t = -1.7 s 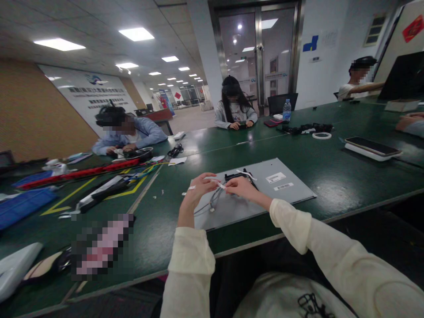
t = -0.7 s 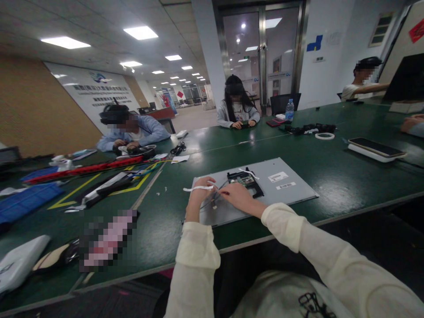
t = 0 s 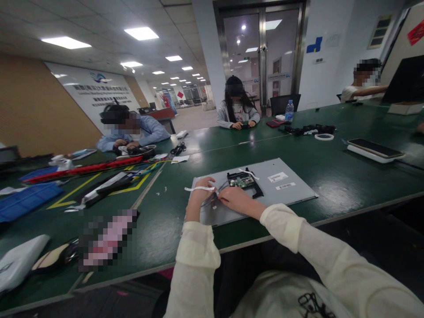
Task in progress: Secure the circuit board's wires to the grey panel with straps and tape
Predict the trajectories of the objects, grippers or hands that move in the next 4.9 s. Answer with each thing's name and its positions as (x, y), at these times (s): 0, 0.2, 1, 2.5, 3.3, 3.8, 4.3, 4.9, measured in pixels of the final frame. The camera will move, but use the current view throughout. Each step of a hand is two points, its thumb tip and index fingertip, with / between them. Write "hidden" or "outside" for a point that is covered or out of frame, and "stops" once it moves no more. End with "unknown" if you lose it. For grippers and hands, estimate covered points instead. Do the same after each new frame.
white tape strip: (200, 188) (200, 189) (200, 189) (202, 191) (211, 190) (213, 184) (242, 179) (256, 186)
left hand: (214, 189)/(216, 183) (214, 189)/(216, 183) (213, 190)/(216, 187) (212, 186)/(209, 183) (219, 175)/(220, 177) (217, 173)/(218, 178) (239, 181)/(234, 189) (250, 186)/(249, 190)
right hand: (222, 199)/(220, 201) (222, 199)/(219, 201) (223, 199)/(221, 201) (221, 206)/(217, 207) (220, 186)/(222, 195) (224, 183)/(227, 189) (247, 174)/(250, 181) (264, 180)/(267, 185)

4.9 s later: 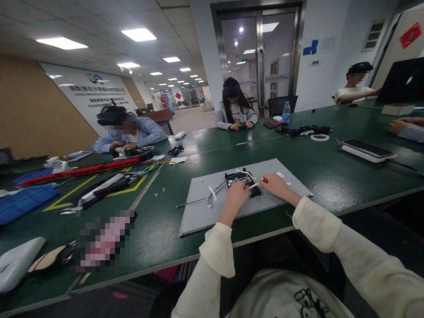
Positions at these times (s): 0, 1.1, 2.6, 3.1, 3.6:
grey metal panel: (245, 193) (245, 193) (247, 188) (273, 175) (298, 167)
black circuit board with wires: (241, 180) (241, 180) (241, 180) (264, 164) (289, 158)
white tape strip: (246, 173) (246, 173) (246, 173) (275, 162) (301, 159)
white tape strip: (213, 193) (213, 193) (213, 193) (242, 163) (270, 152)
left hand: (247, 186)/(246, 190) (247, 189)/(245, 192) (236, 179)/(235, 182) (237, 180)/(236, 182) (240, 182)/(240, 186)
right hand: (260, 180)/(263, 185) (258, 183)/(262, 186) (250, 211)/(242, 199) (254, 183)/(254, 176) (268, 166)/(272, 165)

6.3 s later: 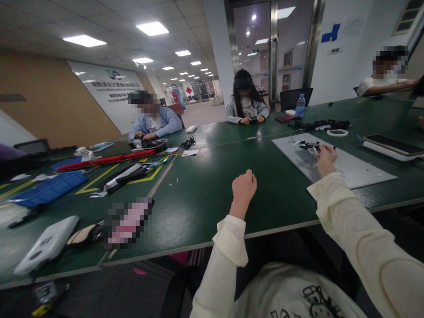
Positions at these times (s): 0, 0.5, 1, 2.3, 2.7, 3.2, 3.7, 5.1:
grey metal panel: (328, 160) (328, 160) (328, 160) (328, 160) (328, 160) (327, 159) (323, 159) (263, 178)
black circuit board with wires: (311, 148) (311, 147) (311, 146) (252, 177) (251, 178) (251, 179) (250, 179) (247, 162)
white tape strip: hidden hidden hidden (268, 185) (269, 185) (269, 185) (267, 184) (266, 168)
white tape strip: hidden hidden hidden (255, 165) (254, 165) (254, 165) (254, 164) (253, 149)
white tape strip: (292, 140) hidden hidden (225, 189) (225, 189) (225, 189) (225, 189) (219, 173)
left hand: (254, 177)/(254, 181) (255, 177)/(254, 181) (254, 177)/(254, 181) (256, 179)/(255, 178) (260, 183)/(256, 178) (259, 184)/(258, 176) (257, 184)/(257, 178) (252, 169)/(253, 161)

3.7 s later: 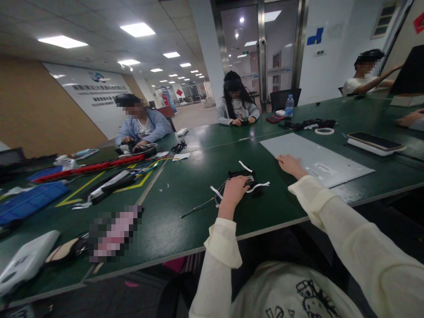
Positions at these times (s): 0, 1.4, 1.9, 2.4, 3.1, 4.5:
grey metal panel: (311, 158) (252, 180) (250, 184) (248, 185) (242, 188) (241, 189)
black circuit board with wires: (241, 181) (237, 164) (237, 170) (241, 173) (240, 178) (241, 177)
white tape strip: (259, 185) (257, 170) (256, 174) (258, 177) (256, 182) (255, 183)
white tape strip: (245, 166) (243, 151) (244, 158) (243, 162) (240, 165) (240, 165)
white tape strip: (217, 193) (209, 177) (211, 182) (214, 185) (214, 190) (214, 190)
left hand: (249, 186)/(249, 179) (242, 172)/(243, 163) (242, 176)/(243, 168) (245, 179)/(246, 172) (245, 183)/(245, 176) (246, 183)/(244, 178)
right hand: (280, 161)/(276, 158) (261, 203)/(250, 205) (283, 171)/(281, 162) (282, 172)/(276, 165) (274, 169)/(268, 163) (250, 162)/(249, 163)

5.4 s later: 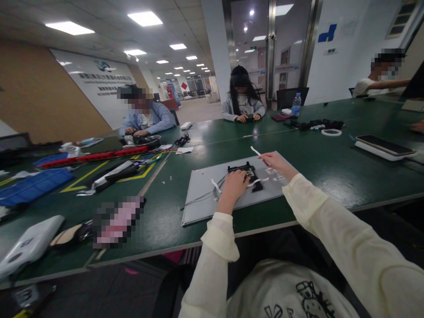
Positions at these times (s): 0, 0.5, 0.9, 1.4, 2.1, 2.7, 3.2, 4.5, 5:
white tape strip: (259, 155) (245, 159) (246, 160) (247, 163) (251, 165) stops
left hand: (250, 178)/(247, 175) (239, 160)/(241, 153) (239, 167)/(244, 160) (242, 170)/(246, 166) (242, 170)/(246, 166) (240, 169)/(244, 164) (243, 167)/(247, 164) (254, 176)/(251, 184) (253, 180)/(251, 183)
right hand: (260, 156)/(258, 159) (248, 159)/(246, 158) (249, 163)/(250, 157) (251, 163)/(250, 158) (256, 168)/(254, 164) (263, 167)/(260, 163) (257, 176)/(264, 181) (262, 175)/(258, 174) (262, 178)/(259, 175)

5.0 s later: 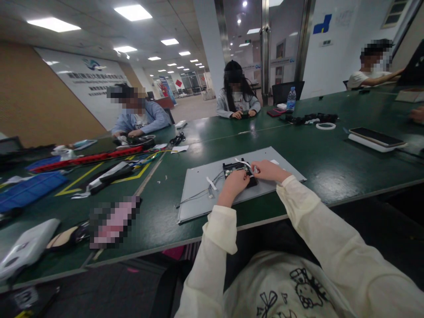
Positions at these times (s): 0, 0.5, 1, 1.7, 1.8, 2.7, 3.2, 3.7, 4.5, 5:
left hand: (247, 177)/(246, 180) (245, 179)/(242, 180) (243, 179)/(242, 179) (204, 173)/(204, 171) (205, 176)/(205, 176) (204, 177)/(206, 175) (204, 169)/(202, 166) (207, 174)/(204, 172) (209, 182)/(207, 178) (207, 184)/(207, 177)
right hand: (255, 174)/(253, 172) (257, 175)/(256, 171) (262, 169)/(259, 168) (258, 169)/(256, 169) (258, 169)/(256, 169) (259, 168)/(256, 168) (258, 167)/(256, 167) (258, 166)/(255, 167) (240, 175)/(235, 173) (217, 193)/(211, 189)

